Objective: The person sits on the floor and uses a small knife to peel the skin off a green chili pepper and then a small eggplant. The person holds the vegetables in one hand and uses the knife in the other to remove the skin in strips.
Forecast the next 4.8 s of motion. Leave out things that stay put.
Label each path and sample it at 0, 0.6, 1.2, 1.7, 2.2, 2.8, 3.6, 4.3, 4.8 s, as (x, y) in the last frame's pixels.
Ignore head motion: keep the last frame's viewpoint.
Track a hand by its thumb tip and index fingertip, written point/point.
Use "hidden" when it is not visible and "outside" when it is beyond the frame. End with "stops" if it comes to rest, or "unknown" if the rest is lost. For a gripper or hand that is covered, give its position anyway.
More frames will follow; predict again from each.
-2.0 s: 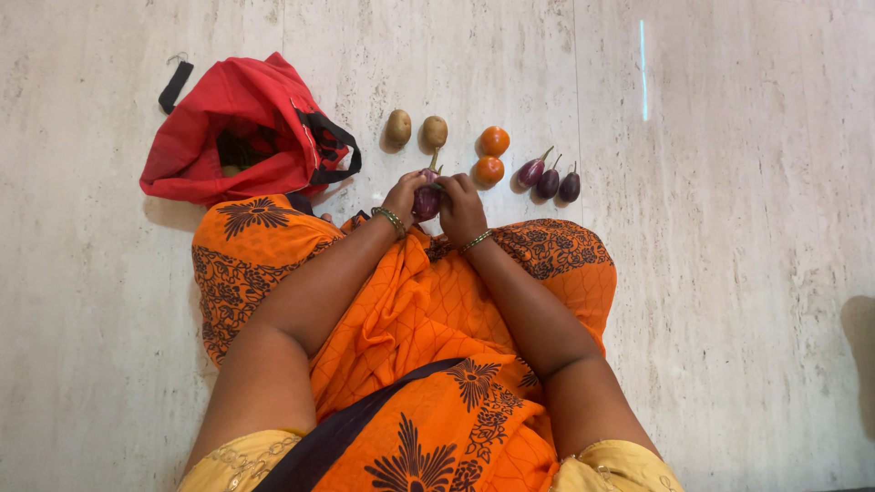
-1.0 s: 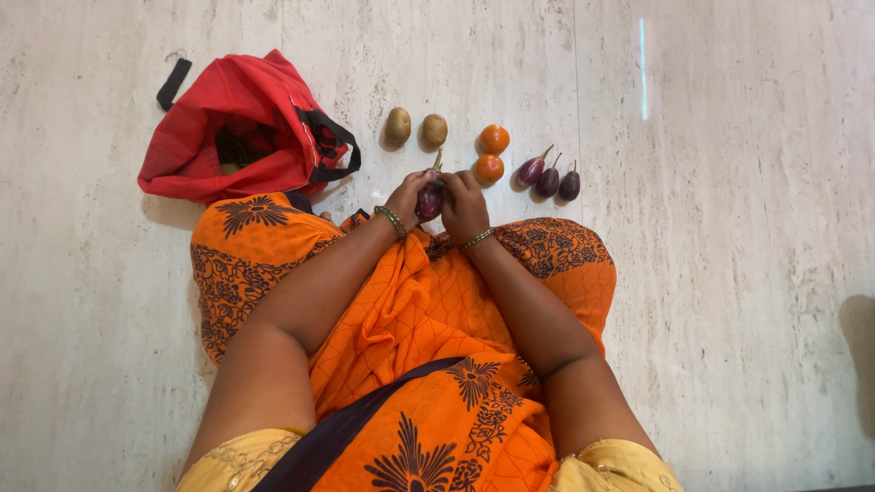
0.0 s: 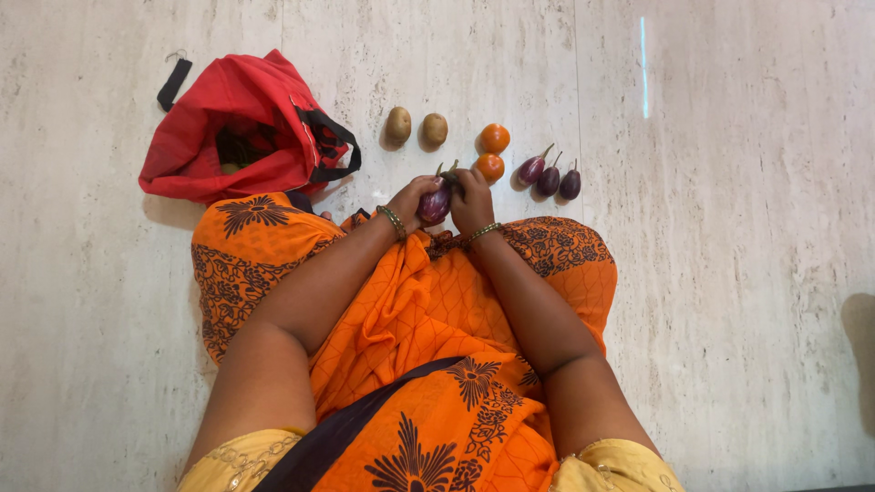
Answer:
small dark cloth: (453, 180) (428, 193) (459, 179) (433, 188) (457, 182) (453, 180) (442, 185) (427, 193) (458, 182)
left hand: (435, 184)/(443, 181) (420, 174)/(421, 168) (443, 187)/(443, 177) (425, 172)/(428, 169) (438, 183)/(443, 178) (437, 182)/(446, 180) (435, 179)/(443, 180) (425, 172)/(431, 173) (441, 190)/(448, 187)
right hand: (455, 186)/(450, 174) (438, 204)/(429, 185) (461, 184)/(457, 173) (442, 197)/(433, 180) (459, 186)/(454, 174) (457, 187)/(452, 174) (450, 192)/(443, 177) (440, 204)/(428, 183) (462, 188)/(454, 175)

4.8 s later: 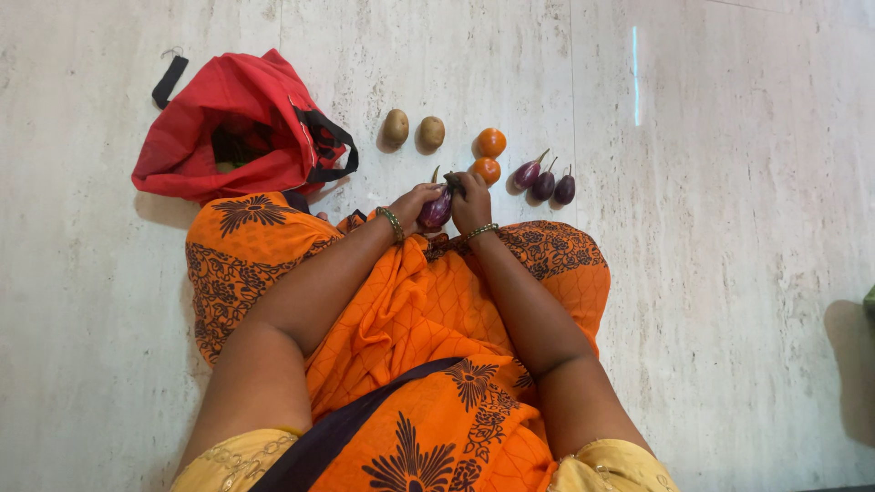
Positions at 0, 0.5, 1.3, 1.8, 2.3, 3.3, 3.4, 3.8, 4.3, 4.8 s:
small dark cloth: (454, 183) (438, 190) (433, 188) (444, 184) (454, 184) (454, 182) (446, 185) (446, 185) (445, 185) (456, 180)
left hand: (437, 190)/(444, 188) (425, 178)/(427, 174) (426, 174)/(432, 173) (431, 183)/(436, 179) (437, 188)/(445, 194) (435, 186)/(445, 189) (429, 179)/(438, 183) (427, 180)/(435, 186) (424, 178)/(428, 178) (438, 186)/(442, 186)
right hand: (459, 189)/(451, 176) (445, 198)/(436, 182) (442, 198)/(433, 180) (451, 194)/(445, 175) (456, 190)/(451, 175) (459, 186)/(457, 174) (453, 192)/(449, 178) (450, 188)/(448, 178) (451, 189)/(447, 177) (457, 184)/(453, 175)

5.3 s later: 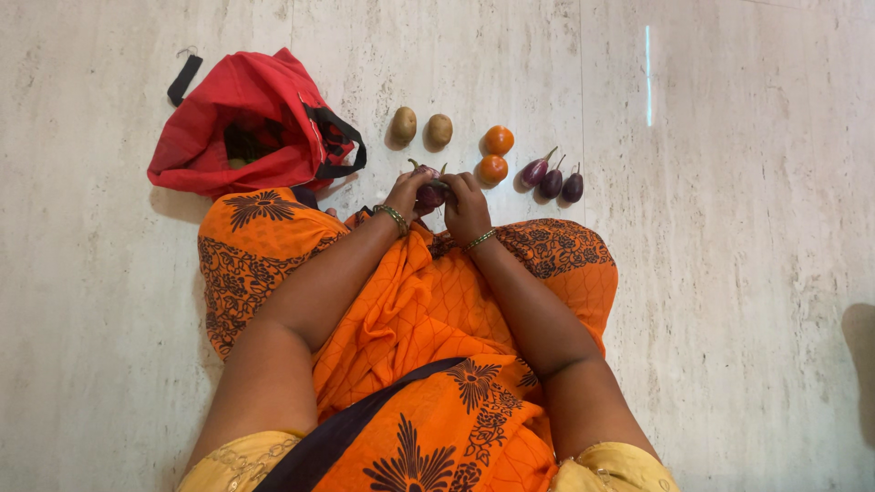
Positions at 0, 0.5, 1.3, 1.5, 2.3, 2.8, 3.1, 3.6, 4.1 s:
purple striped eggplant: (428, 190) (432, 193) (441, 200) (427, 190) (425, 183) (439, 192) (448, 186) (575, 140) (588, 149)
small dark cloth: (440, 187) (445, 183) (456, 181) (437, 186) (449, 181) (461, 176) (466, 175) (594, 135) (600, 145)
left hand: (429, 173)/(433, 173) (432, 173)/(431, 172) (442, 186)/(444, 185) (427, 172)/(426, 173) (424, 166)/(418, 166) (439, 181)/(433, 175) (437, 173)/(438, 164) (308, 144)/(308, 157) (259, 149)/(240, 138)
right hand: (449, 194)/(442, 179) (451, 189)/(446, 176) (459, 186)/(453, 174) (447, 195)/(439, 180) (449, 187)/(445, 176) (456, 177)/(454, 172) (451, 177)/(455, 168) (569, 136)/(588, 131) (573, 152)/(599, 144)

